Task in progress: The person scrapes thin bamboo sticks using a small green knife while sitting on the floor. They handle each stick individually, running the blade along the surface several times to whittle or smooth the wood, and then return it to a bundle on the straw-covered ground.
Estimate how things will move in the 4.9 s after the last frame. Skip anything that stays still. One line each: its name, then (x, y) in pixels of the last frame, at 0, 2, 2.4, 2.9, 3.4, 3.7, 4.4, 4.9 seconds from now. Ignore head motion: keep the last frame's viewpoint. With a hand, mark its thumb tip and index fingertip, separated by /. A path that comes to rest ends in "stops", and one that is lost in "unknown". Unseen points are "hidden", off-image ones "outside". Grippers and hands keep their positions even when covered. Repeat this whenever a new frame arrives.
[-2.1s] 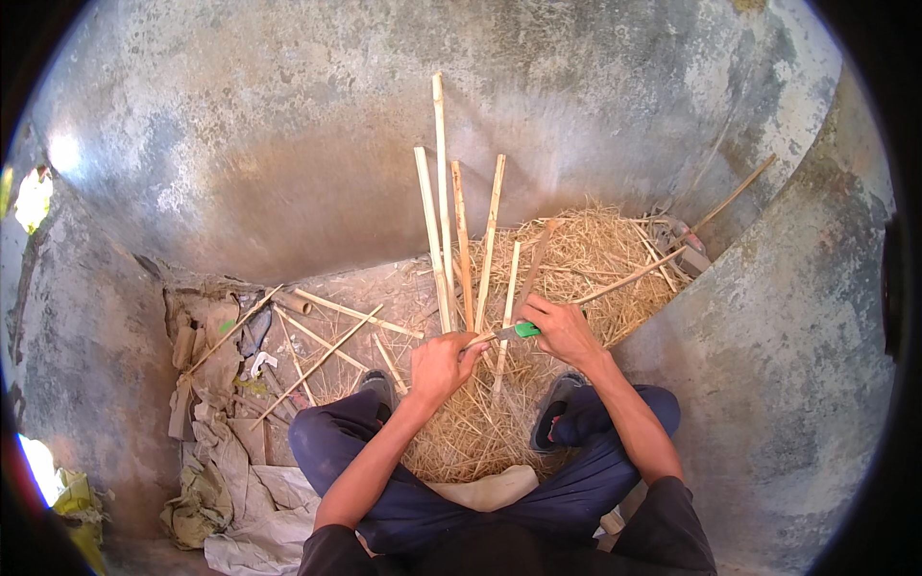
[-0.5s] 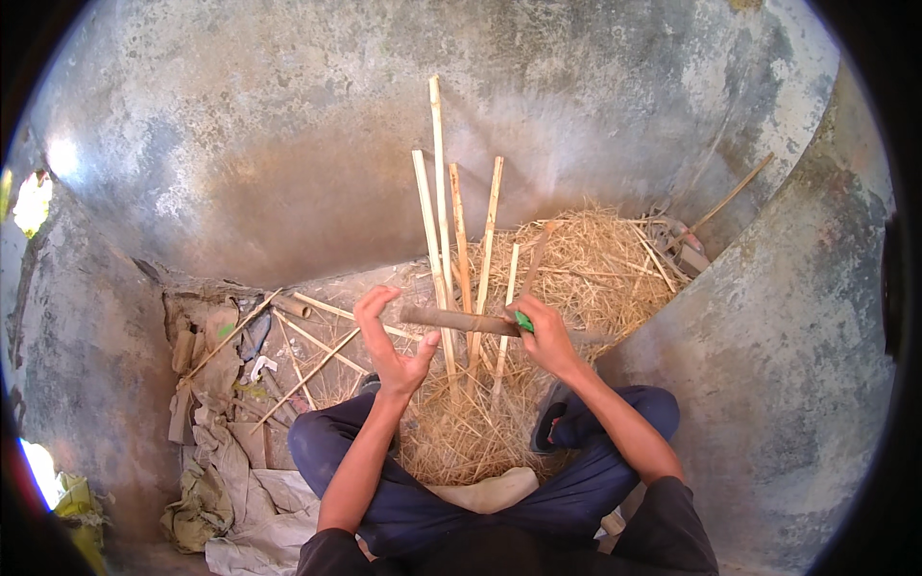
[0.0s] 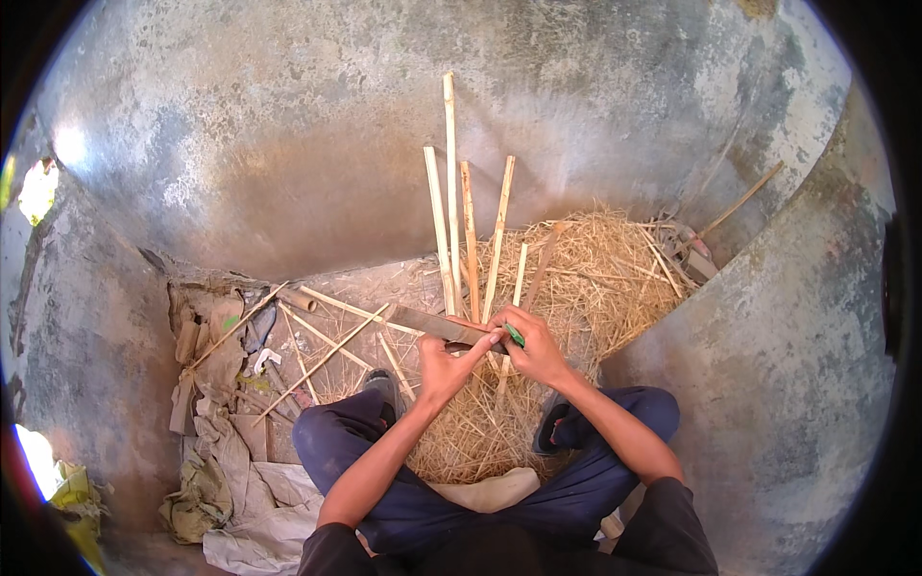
green utility knife: (514, 336) (538, 323) (536, 329) (534, 330) (532, 328) (524, 332) (505, 347) (502, 346)
wide split bamboo strip: (455, 331) (491, 324) (491, 327) (488, 329) (487, 325) (482, 331) (450, 321) (449, 323)
left hand: (493, 337)/(484, 329) (493, 343)/(481, 319) (494, 342)/(485, 324) (496, 344)/(489, 325) (492, 342)/(487, 322) (493, 344)/(481, 324) (459, 324)/(448, 312) (462, 326)/(453, 315)
right hand: (500, 333)/(493, 327) (499, 336)/(498, 322) (499, 336)/(501, 327) (500, 334)/(501, 326) (500, 330)/(502, 321) (496, 335)/(499, 322) (499, 350)/(508, 351) (495, 348)/(504, 351)

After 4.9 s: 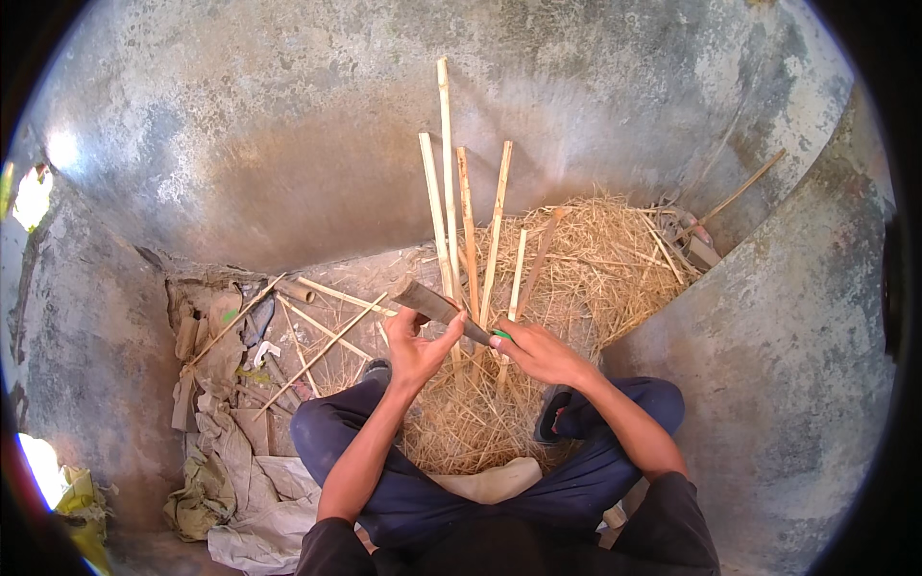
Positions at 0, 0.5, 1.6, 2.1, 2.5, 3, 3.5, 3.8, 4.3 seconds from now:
green utility knife: (501, 336) (501, 329) (515, 301) (541, 276) (563, 260) (572, 266) (578, 270) stops
wide split bamboo strip: (447, 312) (470, 347) (501, 287) (502, 299) (507, 310) (512, 303) (519, 304) (520, 303) (522, 294)
left hand: (460, 316)/(450, 305) (481, 341)/(473, 332) (483, 345)/(478, 342) (480, 378)/(462, 378) (478, 397)/(461, 393) (460, 394)/(472, 394) (467, 393)/(470, 408) (467, 396)/(467, 410) (484, 392)/(476, 381)
right hand: (494, 338)/(503, 341) (499, 334)/(509, 329) (512, 308)/(518, 296) (536, 280)/(544, 275) (552, 265)/(560, 261) (561, 267)/(561, 268) (567, 271)/(572, 264) (562, 274)/(561, 270) (561, 273)/(566, 264)

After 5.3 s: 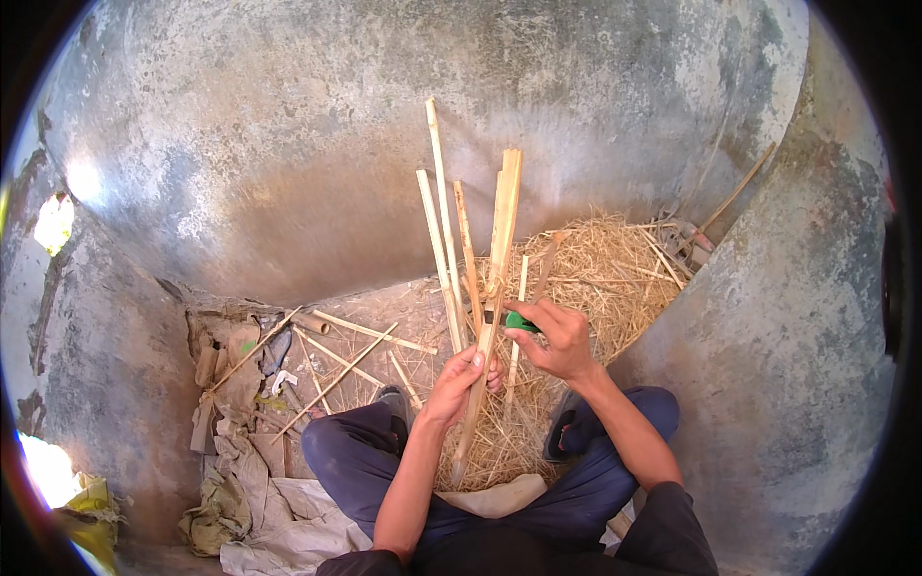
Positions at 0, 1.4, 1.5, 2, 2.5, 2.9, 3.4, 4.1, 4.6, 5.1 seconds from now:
green utility knife: (519, 321) (537, 319) (534, 321) (535, 335) (520, 318) (517, 321) (534, 333) (555, 318) (505, 363) (510, 360)
wide split bamboo strip: (490, 317) (509, 303) (508, 301) (505, 308) (485, 299) (479, 298) (485, 305) (452, 295) (487, 301) (495, 316)
left hand: (480, 352)/(492, 362) (485, 372)/(499, 375) (487, 371)/(496, 377) (489, 395)/(497, 401) (469, 378)/(479, 391) (460, 380)/(469, 395) (456, 388)/(465, 399) (450, 352)/(458, 338) (510, 382)/(470, 336) (497, 368)/(499, 359)
right hand: (507, 330)/(510, 303) (518, 330)/(527, 293) (517, 331)/(526, 295) (522, 343)/(526, 306) (512, 333)/(503, 286) (519, 340)/(494, 295) (540, 353)/(500, 311) (544, 334)/(548, 317) (496, 374)/(503, 352) (500, 371)/(511, 352)

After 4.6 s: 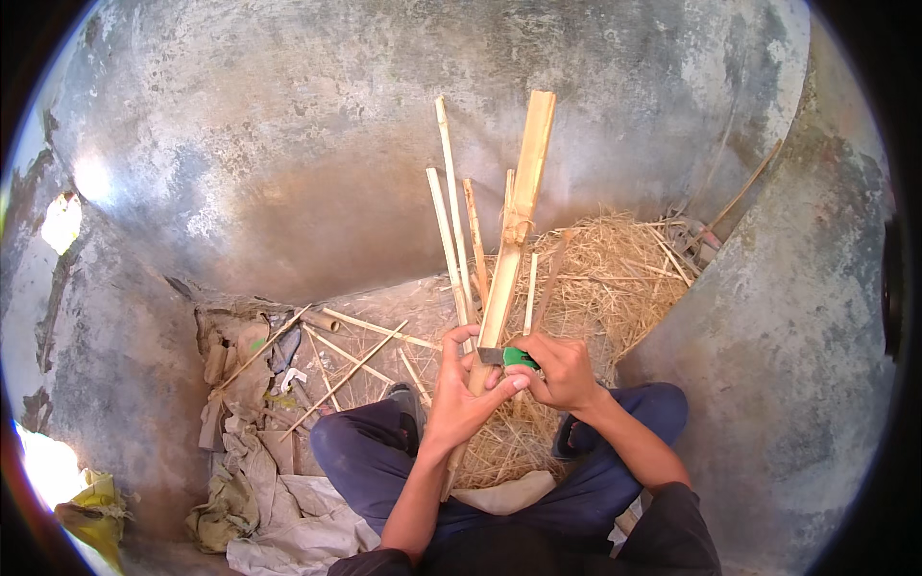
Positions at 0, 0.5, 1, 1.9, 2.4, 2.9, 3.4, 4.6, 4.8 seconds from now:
green utility knife: (517, 357) (522, 354) (515, 356) (552, 318) (557, 321) (553, 313) (549, 316) (600, 308) (591, 302)
wide split bamboo strip: (500, 295) (507, 310) (497, 321) (500, 335) (498, 332) (494, 325) (501, 339) (465, 374) (461, 365)
left hand: (522, 376)/(482, 331) (510, 362)/(511, 353) (500, 361)/(500, 364) (489, 365)/(491, 384) (481, 365)/(481, 376) (484, 361)/(467, 365) (492, 372)/(472, 374) (457, 394)/(449, 405) (451, 384)/(441, 403)
right hand: (509, 367)/(515, 346) (513, 365)/(524, 346) (506, 363)/(519, 348) (541, 323)/(542, 324) (544, 329)/(552, 311) (525, 312)/(535, 277) (530, 320)/(539, 291) (576, 332)/(570, 347) (561, 321)/(556, 319)

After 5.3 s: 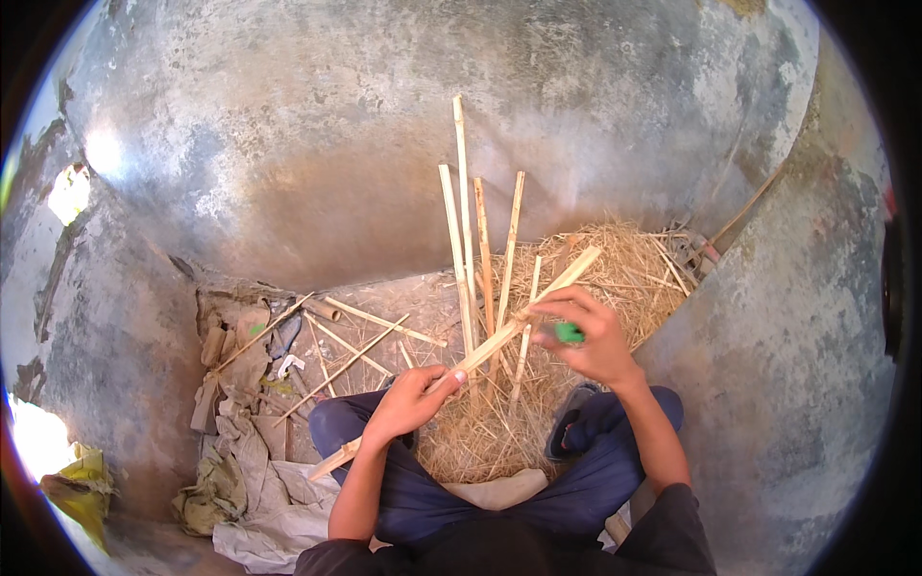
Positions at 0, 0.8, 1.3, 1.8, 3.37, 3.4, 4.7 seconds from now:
green utility knife: (568, 333) (559, 322) (534, 346) (566, 319) (617, 317) (616, 318) (609, 295)
wide split bamboo strip: (470, 364) (396, 324) (448, 216) (551, 237) (583, 308) (581, 303) (568, 315)
left hand: (463, 375)/(451, 395) (500, 394)/(487, 371) (506, 364)/(486, 343) (491, 362)/(503, 370) (504, 416)/(495, 436) (502, 413)/(494, 435) (492, 418)/(482, 448)
right hand: (543, 336)/(539, 314) (524, 333)/(521, 331) (508, 333)/(500, 333) (524, 332)/(534, 309) (611, 310)/(613, 298) (609, 314)/(612, 302) (595, 302)/(602, 300)

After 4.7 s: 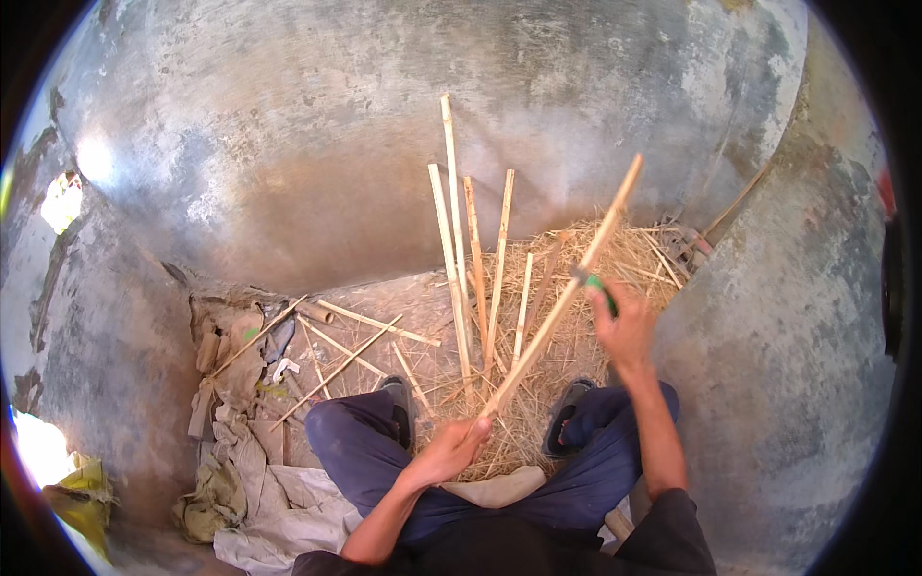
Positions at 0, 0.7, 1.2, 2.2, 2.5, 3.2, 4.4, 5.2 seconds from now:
green utility knife: (598, 289) (523, 374) (520, 368) (533, 365) (516, 379) (618, 292) (562, 346) (565, 352)
wide split bamboo strip: (558, 311) (529, 279) (533, 275) (546, 291) (537, 277) (544, 297) (545, 317) (546, 315)
left hand: (485, 417)/(477, 447) (478, 396)/(477, 411) (499, 395)/(485, 400) (496, 399)/(499, 420) (502, 397)/(493, 397) (483, 426)/(480, 438) (496, 398)/(493, 391) (500, 399)/(497, 391)
right hand: (584, 297)/(591, 294) (513, 383)/(522, 369) (510, 377)/(519, 364) (522, 374)/(531, 360) (509, 389)/(518, 375) (602, 293)/(609, 292) (525, 351)/(526, 351) (525, 358)/(526, 353)

